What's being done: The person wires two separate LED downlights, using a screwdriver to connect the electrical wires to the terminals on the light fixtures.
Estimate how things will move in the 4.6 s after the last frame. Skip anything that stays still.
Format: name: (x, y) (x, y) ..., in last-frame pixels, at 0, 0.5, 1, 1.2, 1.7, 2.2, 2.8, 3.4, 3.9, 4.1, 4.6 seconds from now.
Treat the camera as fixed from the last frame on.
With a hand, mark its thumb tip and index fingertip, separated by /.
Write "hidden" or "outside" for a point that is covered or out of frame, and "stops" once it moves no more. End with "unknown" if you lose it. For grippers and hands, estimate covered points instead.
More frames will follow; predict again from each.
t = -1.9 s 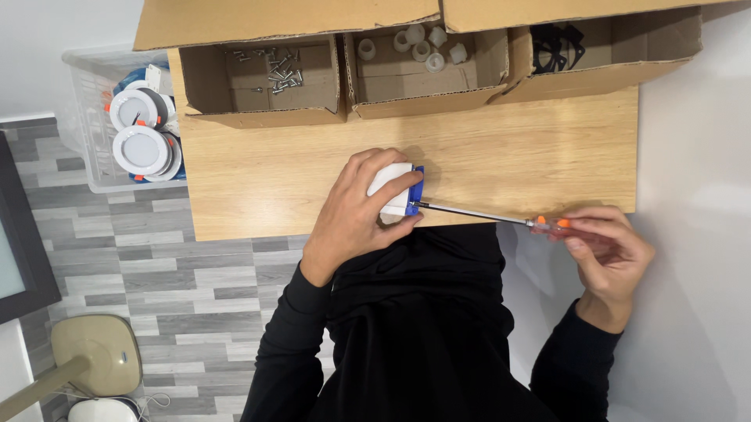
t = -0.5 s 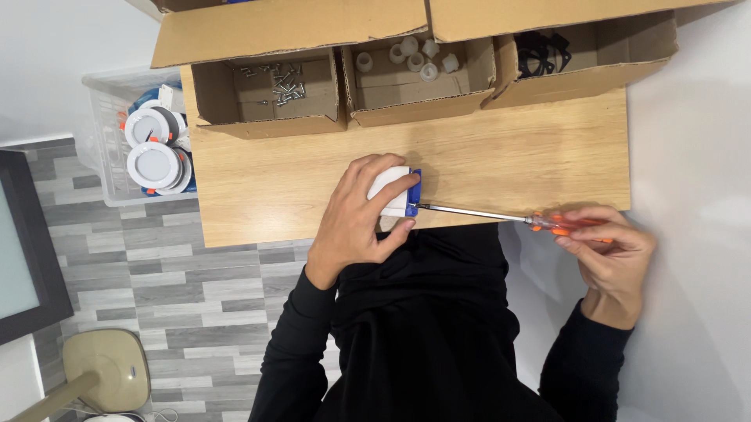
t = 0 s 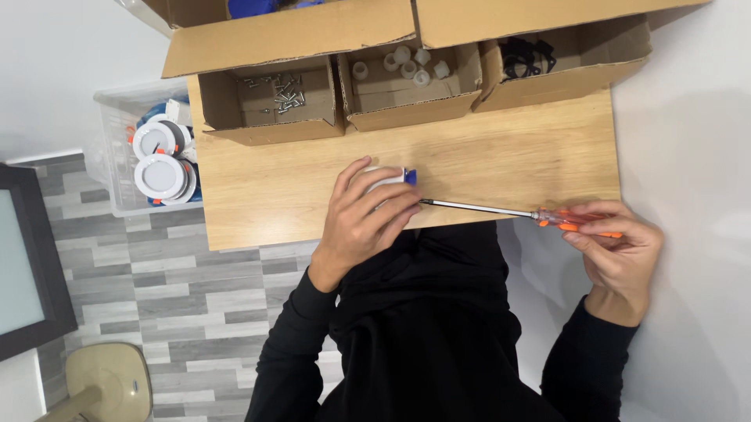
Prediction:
orange-handled screwdriver: (528, 215) (538, 212) (544, 210) (541, 215) (544, 222) (535, 231) (527, 234) (521, 227) stops
white socket with blue cap: (391, 189) (389, 197) (389, 194) (392, 193) (395, 199) (396, 204) (401, 203) stops
left hand: (422, 205)/(419, 198) (310, 114)/(310, 121) (415, 216)/(401, 162) (425, 216)/(410, 168) (427, 217)/(412, 195) (423, 222)/(413, 209) (419, 220)/(425, 208) stops
right hand: (566, 237)/(582, 232) (577, 238)/(597, 233) (597, 229)/(608, 220) (618, 222)/(615, 214) (629, 226)/(615, 219) (613, 238)/(610, 227) (601, 226)/(585, 229) (564, 243)/(577, 232) (567, 231)/(566, 224) (562, 241)/(570, 233) (559, 236)/(566, 223)

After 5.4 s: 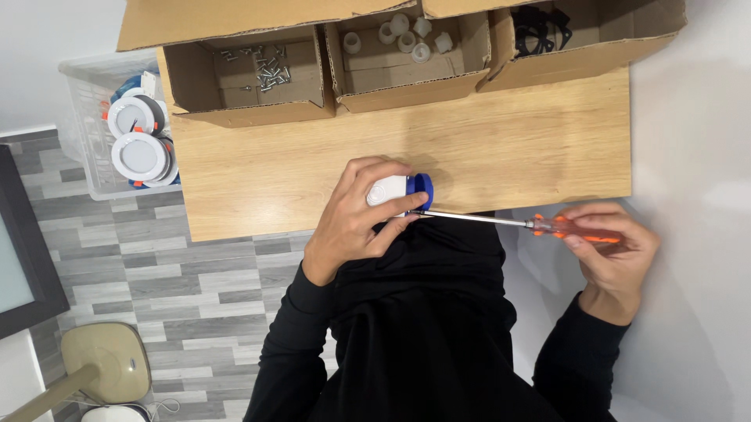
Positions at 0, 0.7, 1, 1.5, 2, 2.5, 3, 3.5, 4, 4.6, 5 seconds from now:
orange-handled screwdriver: (523, 223) (524, 222) (523, 224) (525, 218) (526, 219) (524, 224) (525, 220) (527, 221) (535, 226) (544, 223) (546, 218)
small silver screw: (411, 212) (410, 212) (410, 212) (411, 211) (410, 212) (410, 212) (411, 212) (412, 212) (419, 211) (345, 140) (278, 75)
left hand: (416, 211)/(426, 197) (416, 209)/(427, 196) (411, 206)/(426, 195) (407, 208)/(426, 195) (406, 209)/(425, 194) (404, 209)/(425, 194) (405, 208)/(426, 193) (406, 204)/(426, 193) (434, 215)/(424, 196) (390, 197)/(392, 201) (284, 76)/(263, 86)
right hand: (564, 237)/(578, 223) (563, 235)/(577, 224) (597, 207)/(575, 198) (569, 233)/(592, 217) (574, 226)/(586, 209) (580, 214)/(580, 205) (590, 223)/(579, 202) (583, 232)/(588, 224) (592, 240)/(602, 238) (603, 239)/(610, 235) (605, 235)/(611, 233)

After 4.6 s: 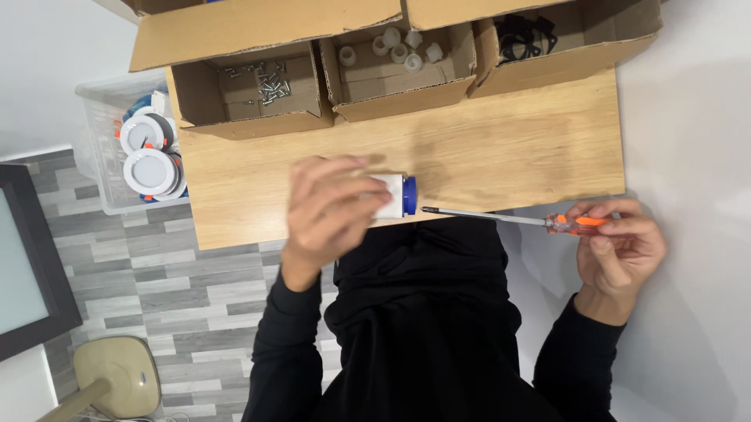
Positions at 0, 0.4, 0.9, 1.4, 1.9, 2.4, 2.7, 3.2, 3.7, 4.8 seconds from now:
orange-handled screwdriver: (539, 222) (541, 217) (527, 223) (538, 206) (541, 205) (532, 216) (531, 217) (524, 220) stops
small silver screw: (339, 145) (275, 87) hidden hidden hidden hidden hidden hidden hidden hidden
left hand: (384, 198)/(385, 202) (281, 87)/(261, 97) (410, 227)/(388, 160) (422, 219)/(396, 177) (424, 220)/(407, 191) (419, 221)/(413, 200) (418, 222)/(414, 202) (416, 219)/(417, 201) stops
right hand: (597, 235)/(604, 232) (599, 232)/(605, 229) (584, 232)/(594, 216) (617, 209)/(614, 203) (618, 209)/(618, 203) (606, 221)/(608, 210) (604, 221)/(603, 210) (581, 222)/(584, 212) (573, 213)/(564, 201) (558, 234)/(578, 215)

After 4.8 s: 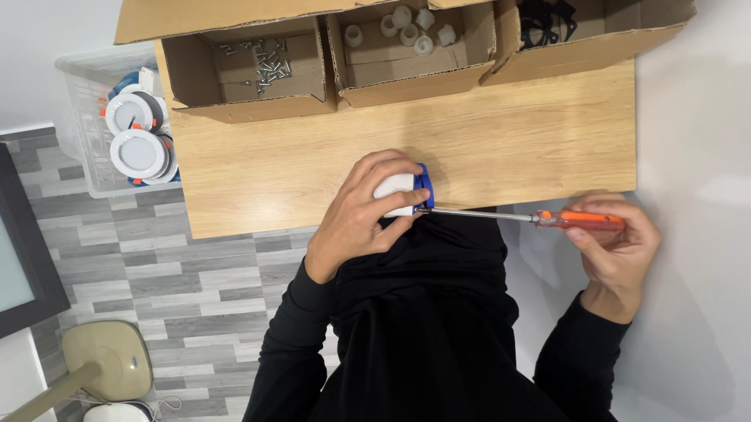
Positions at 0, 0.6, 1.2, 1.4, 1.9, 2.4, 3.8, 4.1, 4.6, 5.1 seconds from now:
orange-handled screwdriver: (527, 218) (528, 219) (528, 218) (528, 218) (528, 217) (529, 220) (528, 218) (534, 221) (550, 227) (546, 191)
small silver screw: (418, 210) (417, 210) (417, 210) (417, 210) (416, 210) (416, 211) (418, 208) (423, 214) (431, 211) (258, 57)
left hand: (421, 209)/(427, 195) (422, 209)/(426, 196) (422, 209)/(426, 196) (421, 209)/(426, 196) (422, 209)/(426, 195) (422, 208)/(425, 197) (417, 209)/(424, 199) (421, 209)/(424, 200) (430, 206)/(424, 207) (251, 53)/(238, 69)
right hand: (567, 230)/(588, 211) (574, 229)/(589, 212) (575, 227)/(588, 212) (580, 226)/(581, 211) (571, 230)/(587, 214) (580, 226)/(587, 218) (576, 231)/(589, 226) (584, 240)/(602, 243) (601, 252)/(624, 261) (585, 212)/(602, 223)

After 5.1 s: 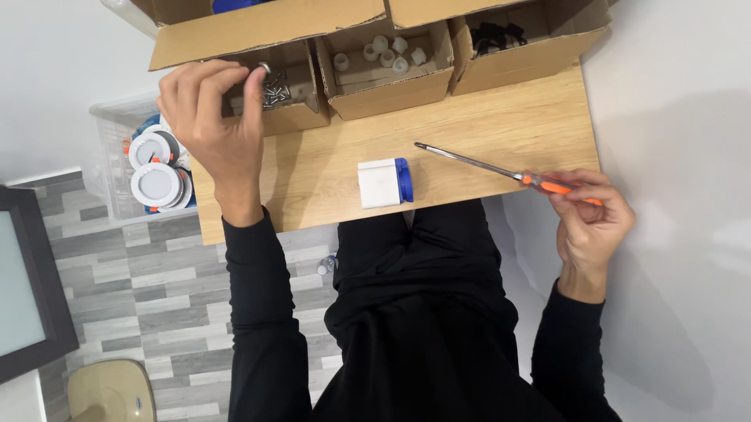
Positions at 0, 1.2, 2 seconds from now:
orange-handled screwdriver: (516, 177) (440, 146) (423, 144)
left hand: (258, 64)/(247, 76) (415, 207)/(418, 160) (410, 197)/(408, 156)
right hand: (553, 192)/(569, 200) (466, 161)/(476, 146) (456, 157)/(462, 139)

